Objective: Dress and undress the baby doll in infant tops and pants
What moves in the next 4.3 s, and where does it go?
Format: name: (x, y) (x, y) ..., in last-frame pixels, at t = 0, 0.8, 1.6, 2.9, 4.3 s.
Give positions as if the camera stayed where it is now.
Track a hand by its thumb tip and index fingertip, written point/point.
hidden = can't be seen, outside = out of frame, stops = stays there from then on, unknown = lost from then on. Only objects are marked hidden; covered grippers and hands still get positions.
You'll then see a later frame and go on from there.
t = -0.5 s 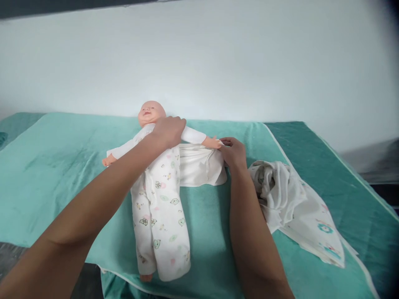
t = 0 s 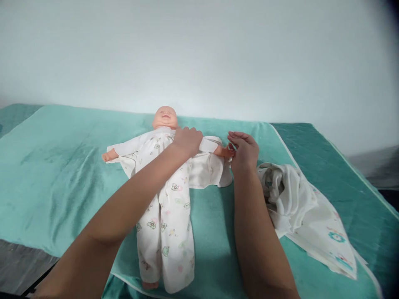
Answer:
baby doll with white cloth body: (162, 158) (155, 165) stops
white baby pants with pastel print: (166, 208) (164, 205) (165, 214) (165, 221) (164, 228)
left hand: (193, 145)/(197, 141) (162, 149)/(158, 149) (149, 167)/(143, 169) (144, 195)/(140, 192) (154, 236)/(160, 217)
right hand: (232, 140)/(235, 135) (167, 155)/(175, 141) (184, 167)/(193, 170) (187, 199)/(194, 199) (176, 232)/(181, 220)

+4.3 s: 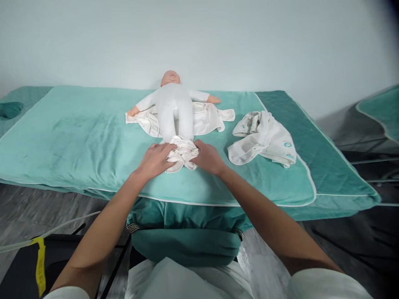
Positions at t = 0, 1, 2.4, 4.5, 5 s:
baby doll with white cloth body: (173, 104) (173, 104) (173, 104) (109, 100) (112, 100)
white baby pants with pastel print: (181, 154) (176, 137) (146, 102) (154, 144) (153, 141)
white baby top with pastel print: (202, 119) (202, 119) (202, 119) (202, 119) (188, 126)
left hand: (174, 160)/(177, 148) (143, 88)/(138, 92) unknown
right hand: (189, 157)/(191, 151) (180, 59)/(192, 73) (140, 37)/(140, 53) (112, 83)/(116, 80) (167, 111)/(173, 111)

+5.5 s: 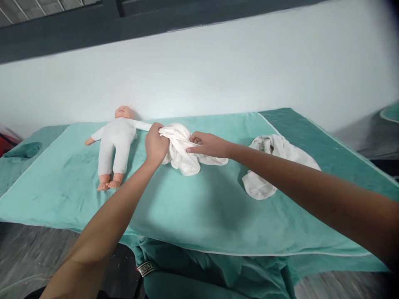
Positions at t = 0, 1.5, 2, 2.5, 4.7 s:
white baby top with teal print: (284, 166) (284, 166) (284, 166) (284, 166) (206, 153)
white baby pants with teal print: (265, 145) (265, 145) (265, 145) (265, 145) (287, 176)
right hand: (186, 152)/(191, 147) (191, 183)/(189, 186) (192, 182)/(190, 186) (268, 177)/(265, 166) (263, 154)/(256, 150)

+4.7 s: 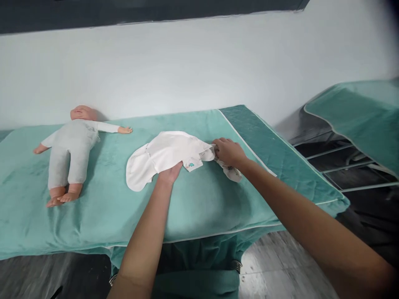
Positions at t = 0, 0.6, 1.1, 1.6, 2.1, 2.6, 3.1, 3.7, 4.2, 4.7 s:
white baby top with teal print: (171, 153) (166, 165) (169, 158) (157, 152) (150, 144) (147, 146) (143, 151) (159, 164) (156, 160) (158, 158)
white baby pants with teal print: (231, 169) (230, 159) stops
left hand: (170, 146)/(173, 138) (159, 151)/(158, 143) (162, 135)/(164, 130) (154, 121)/(144, 133) (141, 124)/(138, 117) (119, 127)/(116, 122) (97, 138)/(95, 136) (144, 160)/(147, 156) (142, 151)/(132, 140) (144, 144)/(138, 137)
right hand: (217, 150)/(213, 147) (173, 145)/(171, 141) (169, 147)/(173, 140) (160, 127)/(159, 123) (150, 128)/(152, 114) (149, 130)/(158, 121) (183, 125)/(181, 127) (163, 159)/(158, 152) (166, 149)/(168, 135) (163, 142)/(170, 132)

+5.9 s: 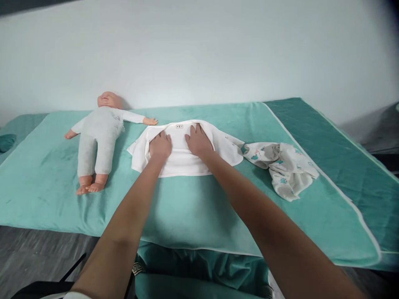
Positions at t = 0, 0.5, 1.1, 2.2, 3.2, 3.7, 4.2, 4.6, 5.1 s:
baby doll with white cloth body: (101, 129) (101, 129) (101, 129) (101, 129) (101, 129) (105, 132) (161, 136) (184, 146) (183, 150)
white baby top with teal print: (181, 150) (181, 150) (185, 151) (187, 150) (213, 152) stops
left hand: (168, 135)/(164, 133) (173, 152)/(168, 142) (170, 158)/(170, 151) (168, 157)/(171, 152) (92, 162)/(79, 149) (92, 135)/(101, 137) (151, 141)/(151, 132) (177, 152)/(176, 145) (166, 152)/(167, 148)
right hand: (186, 135)/(192, 126) (188, 145)/(192, 134) (213, 162)/(212, 167) (253, 131)/(252, 130) (137, 141)/(141, 133) (104, 106)/(114, 110) (156, 92)/(165, 94) (182, 115)/(191, 107) (142, 142)/(145, 139)

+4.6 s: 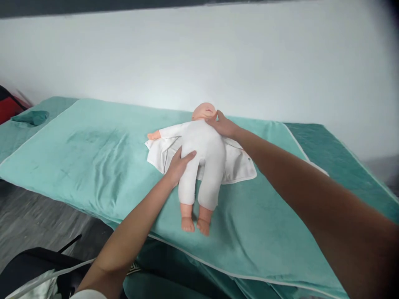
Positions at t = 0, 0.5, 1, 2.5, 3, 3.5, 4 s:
baby doll with white cloth body: (203, 148) (202, 153) (212, 149) (214, 151) (212, 147) (207, 148) (201, 151)
white baby top with teal print: (229, 160) (229, 160) (183, 159) (181, 159) (182, 154) (184, 137) (194, 137)
left hand: (198, 152)/(195, 146) (185, 150)/(185, 147) (172, 144)/(169, 136) (184, 143)/(181, 140) (184, 132)/(186, 134) (204, 122)/(203, 126) (216, 135)/(219, 139)
right hand: (205, 119)/(214, 114) (162, 137)/(165, 135) (177, 130)/(178, 128) (186, 131)/(182, 129) (234, 136)/(236, 143) (222, 138)/(225, 138) (217, 141)/(219, 138)

